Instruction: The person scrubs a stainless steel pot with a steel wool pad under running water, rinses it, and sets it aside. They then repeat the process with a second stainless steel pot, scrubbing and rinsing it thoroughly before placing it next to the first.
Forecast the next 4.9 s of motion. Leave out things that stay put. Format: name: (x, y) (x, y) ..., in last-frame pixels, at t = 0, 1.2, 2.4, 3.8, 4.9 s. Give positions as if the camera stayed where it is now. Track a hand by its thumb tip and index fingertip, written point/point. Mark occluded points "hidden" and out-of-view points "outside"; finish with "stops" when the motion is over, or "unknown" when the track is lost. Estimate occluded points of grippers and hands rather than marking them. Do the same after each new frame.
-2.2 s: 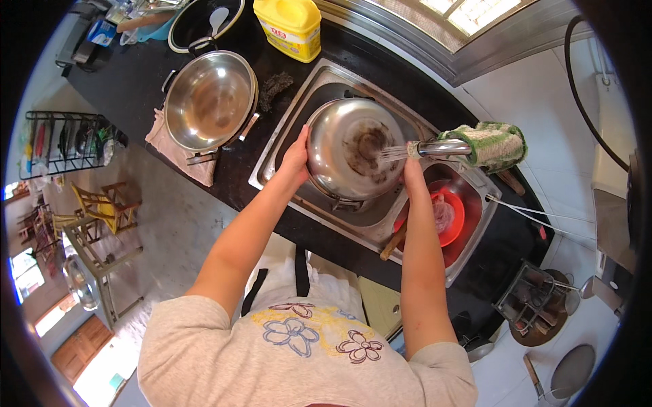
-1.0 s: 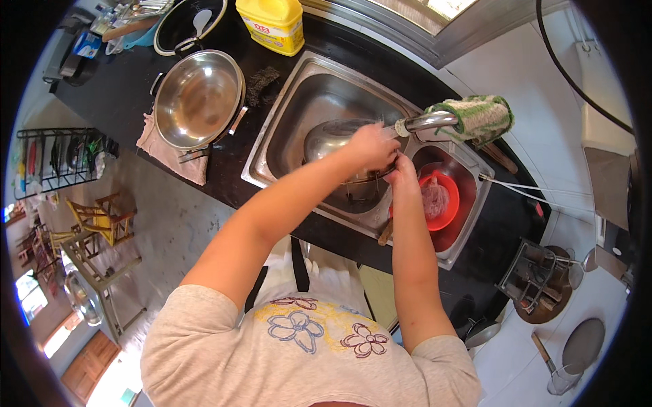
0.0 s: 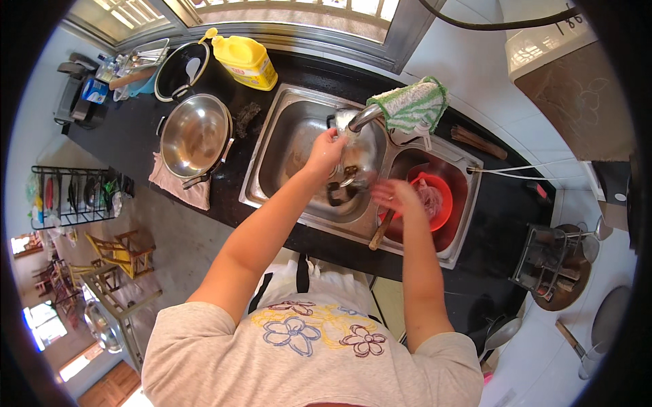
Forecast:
stainless steel pot with black handles: (351, 155) (308, 168) (123, 166) (137, 156) (137, 156)
stainless steel pot with black handles: (195, 135) (195, 135) (203, 134) (305, 192) (319, 186)
left hand: (345, 136)/(348, 135) (264, 160)/(272, 165) (157, 172)/(150, 166) (316, 220)/(325, 213) (327, 212)/(341, 205)
right hand: (388, 178)/(382, 178) (370, 162)/(358, 165) (251, 128)/(264, 124) (425, 152)/(438, 136) (383, 144)/(375, 139)

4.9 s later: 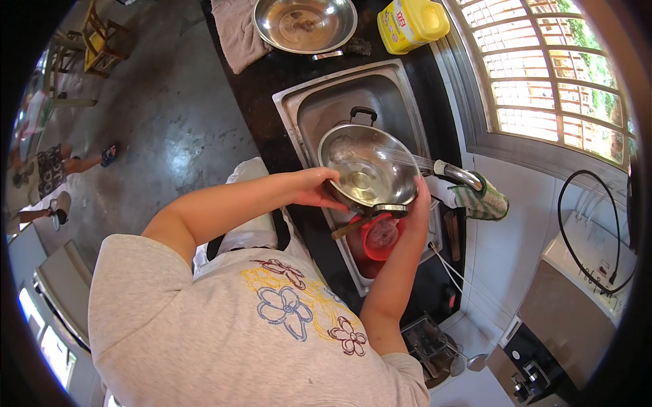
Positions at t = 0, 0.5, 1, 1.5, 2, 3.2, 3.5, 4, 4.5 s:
stainless steel pot with black handles: (369, 166) (393, 126) (384, 144) (368, 127) (384, 124) (387, 134) (381, 140) (404, 168) (403, 144)
left hand: (340, 183)/(349, 185) (351, 146)/(346, 112) (350, 146)/(346, 135) (390, 133)/(392, 145) (376, 108)/(380, 127) (396, 121)/(378, 118) (397, 128)/(376, 117) (413, 161)/(396, 140) (432, 119)/(415, 123)
right hand: (419, 178)/(414, 168) (406, 164)/(411, 159) (419, 165)/(422, 166) (386, 159)/(395, 147) (401, 148)/(409, 136) (404, 157)/(402, 155) (394, 166)/(390, 158) (434, 207)/(434, 200) (443, 219)/(447, 211)

